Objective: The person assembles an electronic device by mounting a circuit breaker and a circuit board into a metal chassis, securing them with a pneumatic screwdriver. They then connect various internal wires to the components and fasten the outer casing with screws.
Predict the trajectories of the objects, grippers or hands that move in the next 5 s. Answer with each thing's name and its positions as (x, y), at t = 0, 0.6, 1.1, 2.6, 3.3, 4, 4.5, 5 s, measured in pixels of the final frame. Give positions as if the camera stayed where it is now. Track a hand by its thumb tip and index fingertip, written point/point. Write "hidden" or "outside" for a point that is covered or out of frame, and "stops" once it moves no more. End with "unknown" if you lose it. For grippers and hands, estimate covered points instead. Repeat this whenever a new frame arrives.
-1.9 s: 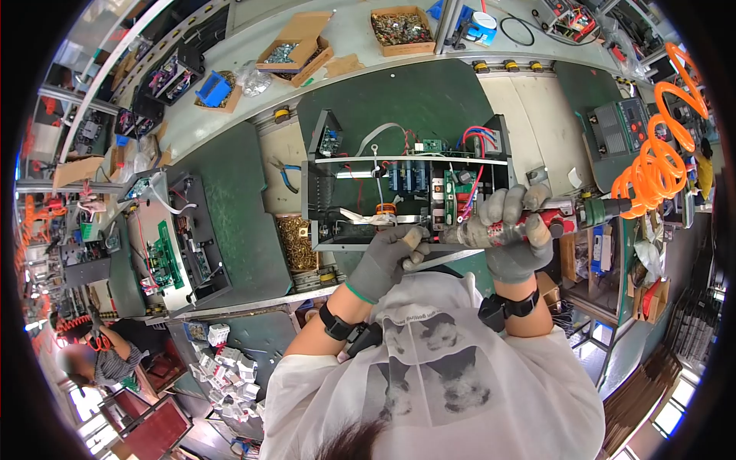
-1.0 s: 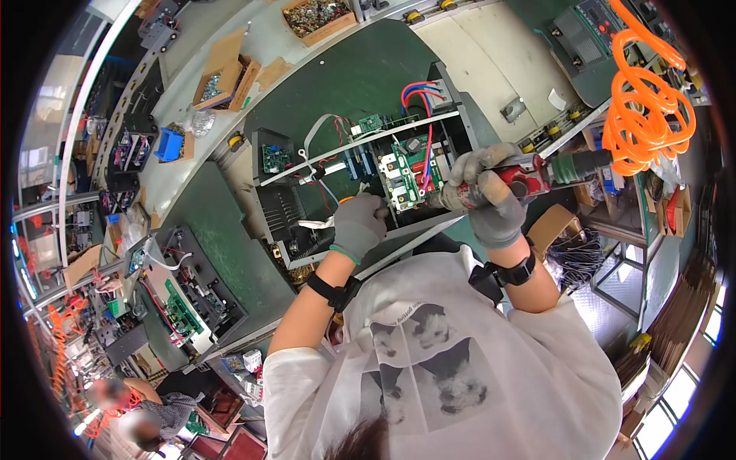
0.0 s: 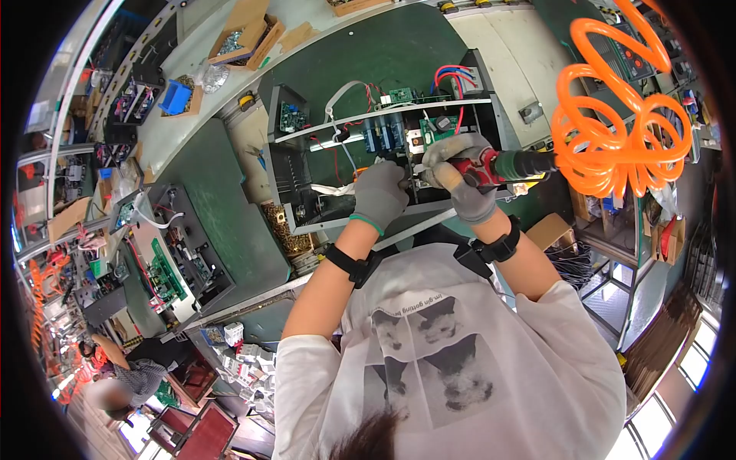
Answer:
red pneumatic screwdriver: (483, 168) (457, 172) (456, 173) (481, 114) (495, 111) (519, 118) (523, 122) (537, 133)
gray wire with ring terminal: (342, 143) (342, 143) (342, 143) (342, 143) (342, 143) (349, 143) (361, 148) (372, 152)
left hand: (398, 186)/(397, 184) (401, 185)/(398, 181) (401, 188)/(402, 184) (366, 160)/(384, 157) (343, 147)/(344, 151) (344, 125)/(349, 151) (377, 163)/(354, 160) (377, 157)/(370, 132)
right hand: (436, 172)/(448, 155) (410, 176)/(420, 157) (410, 175)/(421, 160) (488, 95)/(484, 68) (503, 95)/(495, 71) (519, 100)/(516, 85) (519, 106)/(519, 91) (536, 117)/(536, 105)

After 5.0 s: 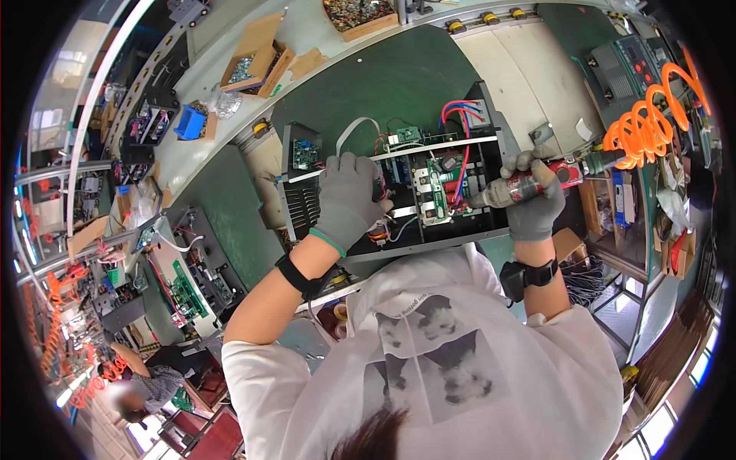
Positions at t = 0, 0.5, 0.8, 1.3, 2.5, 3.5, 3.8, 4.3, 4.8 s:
red pneumatic screwdriver: (537, 183) (538, 181) (533, 179) (524, 175) (522, 173) (477, 137) (456, 153) (418, 164) (421, 171)
left hand: (384, 201)/(378, 178) (384, 222)/(386, 223) (387, 187)/(376, 195) (395, 178)/(391, 190) (405, 191)/(398, 182) (405, 191)/(399, 187) (402, 192)/(397, 177) (413, 184)/(413, 164) (418, 187)/(414, 166)
right hand: (537, 167)/(538, 152) (540, 164)/(538, 150) (542, 160)/(538, 152) (533, 155)/(522, 146) (526, 153)/(514, 149) (437, 150)/(443, 136) (417, 165)/(424, 153) (391, 184)/(391, 155) (394, 184)/(393, 168)

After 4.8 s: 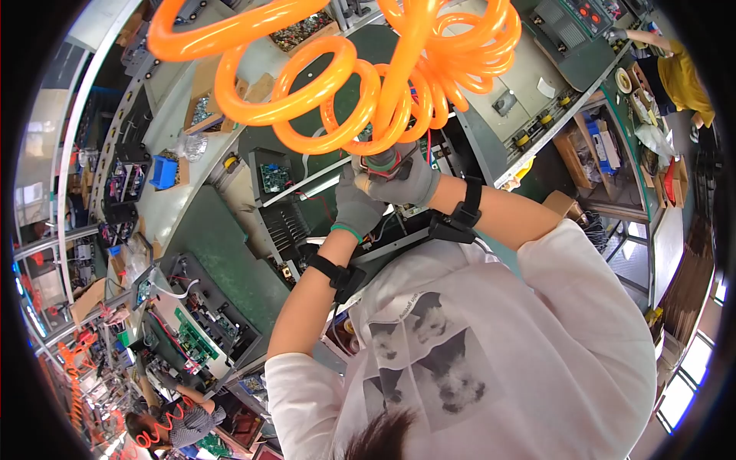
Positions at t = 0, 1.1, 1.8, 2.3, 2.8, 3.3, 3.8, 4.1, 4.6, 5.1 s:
red pneumatic screwdriver: (383, 162) (579, 195) (572, 198) (580, 201) (585, 204) (587, 204) (581, 202) (574, 188) (515, 150) (486, 163)
blue wire: (427, 162) (427, 162) (427, 162) (427, 162) (427, 162) (419, 155) (410, 138) (409, 139) (413, 142) (405, 142)
left hand: (389, 182)/(381, 163) (420, 209)/(431, 227) (438, 212)/(449, 221) (436, 191)/(437, 195) (435, 179)/(422, 178) (425, 181)/(407, 176) (401, 151)/(398, 168) (408, 155)/(405, 167) (413, 157)/(406, 167) (405, 160)/(394, 163)
right hand: (359, 182)/(354, 166) (572, 192)/(568, 169) (571, 197)/(567, 172) (584, 198)/(577, 174) (587, 197)/(584, 175) (586, 196)/(586, 177) (578, 194)/(580, 177) (569, 179)/(569, 159) (490, 150)/(496, 126) (443, 174)/(452, 154)

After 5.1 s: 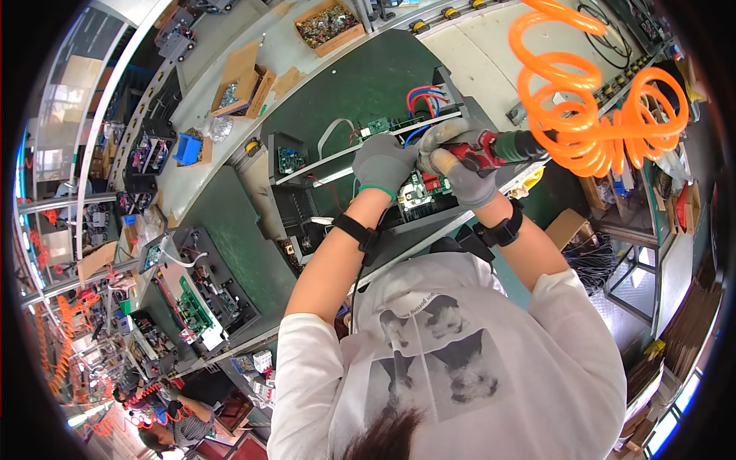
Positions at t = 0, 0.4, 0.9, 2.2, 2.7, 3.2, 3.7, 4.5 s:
red pneumatic screwdriver: (477, 151) (457, 145) (440, 146) (437, 152) (538, 182) (546, 191) (545, 199) (577, 199)
left hand: (411, 152)/(401, 155) (407, 155)/(393, 153) (394, 162)/(402, 144) (397, 172)/(404, 160) (396, 208)/(406, 190) (429, 186)/(439, 186) (435, 190)/(439, 188) (442, 159)/(431, 164)
right hand: (436, 159)/(444, 140) (420, 158)/(423, 139) (408, 161)/(406, 145) (398, 164)/(390, 145) (514, 179)/(526, 151) (545, 187)/(556, 158) (547, 202)/(551, 170) (575, 193)/(581, 173)

